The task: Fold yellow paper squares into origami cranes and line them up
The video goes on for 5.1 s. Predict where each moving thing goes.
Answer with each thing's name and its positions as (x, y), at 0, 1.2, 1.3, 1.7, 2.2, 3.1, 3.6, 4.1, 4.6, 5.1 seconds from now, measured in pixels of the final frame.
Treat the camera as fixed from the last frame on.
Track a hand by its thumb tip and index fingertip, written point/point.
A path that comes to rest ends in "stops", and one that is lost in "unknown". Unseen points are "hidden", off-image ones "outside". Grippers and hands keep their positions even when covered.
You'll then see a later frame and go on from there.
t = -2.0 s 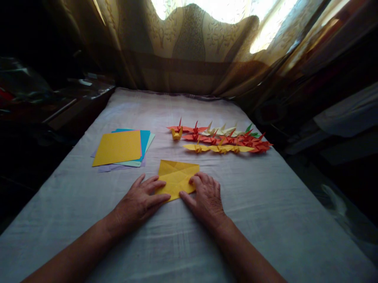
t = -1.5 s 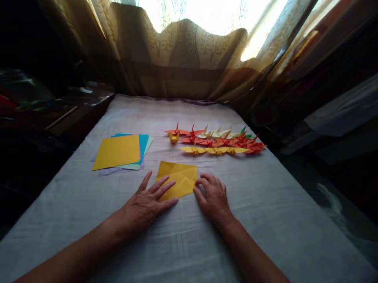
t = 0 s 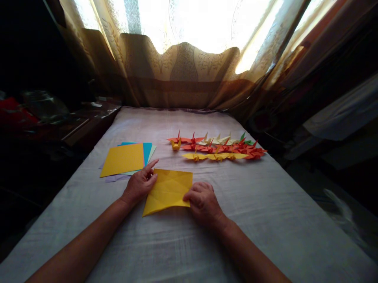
creased yellow origami paper: (169, 191) (175, 185) (176, 186) (177, 186) (176, 188) (176, 188) (175, 186) (180, 190) stops
left hand: (156, 174)/(157, 160) (161, 188)/(157, 166) (161, 188)/(160, 168) (182, 213)/(182, 190) (180, 222)/(182, 194) (164, 219)/(170, 200) (162, 192)/(163, 199) (162, 178)/(166, 172) (178, 209)/(183, 199) (172, 203)/(179, 202)
right hand: (192, 199)/(184, 199) (192, 182)/(190, 176) (192, 182)/(191, 172) (192, 182)/(193, 169) (185, 205)/(183, 185) (197, 212)/(192, 193) (189, 194)/(184, 190) (197, 186)/(193, 183) (202, 197)/(192, 187) (194, 196)/(188, 196)

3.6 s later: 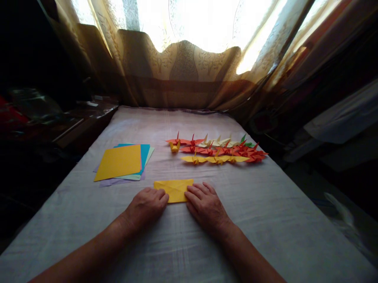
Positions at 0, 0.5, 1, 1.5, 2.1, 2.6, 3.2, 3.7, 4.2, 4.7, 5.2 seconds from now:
creased yellow origami paper: (174, 191) (179, 196) (181, 196) (180, 197) (174, 193) (174, 192) (177, 193) (177, 192) (177, 194) (176, 196) (186, 190)
left hand: (159, 197)/(161, 205) (160, 184)/(163, 176) (176, 216)/(181, 205) (170, 209)/(177, 209) (160, 198)/(166, 179) (179, 229)/(184, 203) (175, 215)/(178, 195) (172, 201)/(176, 195) (167, 207)/(170, 191) (170, 205)/(170, 184) (172, 190)/(174, 192)
right hand: (188, 200)/(183, 195) (196, 191)/(192, 188) (202, 203)/(191, 192) (193, 201)/(187, 201) (184, 193)/(180, 180) (186, 189)/(184, 183) (184, 190)/(178, 181) (176, 196)/(178, 181) (187, 193)/(180, 182) (187, 194)/(184, 189) (190, 202)/(187, 205)

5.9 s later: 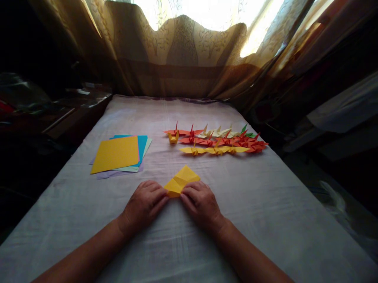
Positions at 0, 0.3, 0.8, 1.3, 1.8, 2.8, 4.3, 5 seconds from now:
left hand: (167, 196)/(168, 195) (168, 197)/(175, 191) (175, 208)/(179, 196) (174, 207)/(179, 196) (174, 206)/(179, 196) (155, 204)/(159, 196) (172, 182)/(170, 165) (175, 195)/(184, 190)
right hand: (182, 194)/(181, 197) (182, 189)/(184, 194) (183, 189)/(184, 191) (185, 190)/(184, 192) (183, 191)/(184, 191) (187, 191)/(185, 194) (190, 187)/(191, 176) (200, 180)/(195, 181)

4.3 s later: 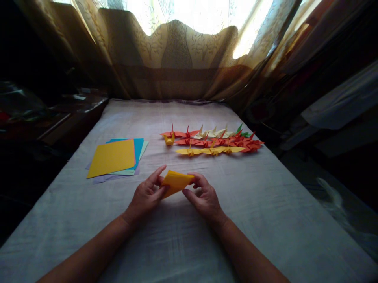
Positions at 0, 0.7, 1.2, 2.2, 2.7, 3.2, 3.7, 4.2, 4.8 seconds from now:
left hand: (168, 184)/(166, 166) (171, 197)/(180, 191) (170, 202)/(174, 203) (172, 198)/(179, 192) (179, 212)/(181, 191) (179, 212)/(180, 191) (175, 215)/(177, 192) (155, 216)/(159, 193) (168, 185)/(171, 174)
right hand: (186, 188)/(187, 177) (195, 180)/(191, 182) (184, 196)/(180, 194) (183, 190)/(185, 193) (184, 188)/(185, 192) (188, 185)/(185, 187) (184, 188)/(184, 187) (183, 188)/(185, 188) (183, 187)/(183, 176)

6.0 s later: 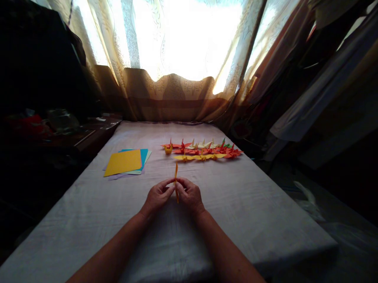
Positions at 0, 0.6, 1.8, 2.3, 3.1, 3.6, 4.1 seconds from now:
creased yellow origami paper: (177, 182) (176, 180) (175, 179) (176, 184) (171, 190) stops
left hand: (176, 187)/(177, 180) (177, 190)/(176, 180) (172, 185)/(174, 176) (167, 182)/(174, 175) (159, 192)/(169, 187) (170, 195)/(174, 187) (168, 191)/(173, 182)
right hand: (176, 183)/(173, 181) (177, 184)/(173, 182) (178, 183)/(177, 178) (183, 184)/(180, 176) (180, 190)/(174, 187) (179, 191)/(174, 191) (171, 196)/(168, 185)

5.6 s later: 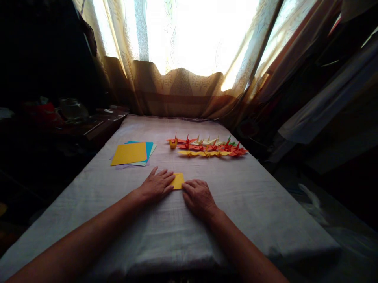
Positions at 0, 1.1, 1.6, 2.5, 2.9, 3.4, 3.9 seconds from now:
left hand: (172, 186)/(176, 178) (175, 186)/(176, 186) (175, 181)/(175, 183) (174, 179)/(172, 183) (173, 180)/(174, 181) (174, 181)/(178, 182) (174, 182)/(179, 182)
right hand: (185, 192)/(181, 187) (184, 190)/(182, 178) (185, 178)/(183, 181) (183, 176)/(184, 180) stops

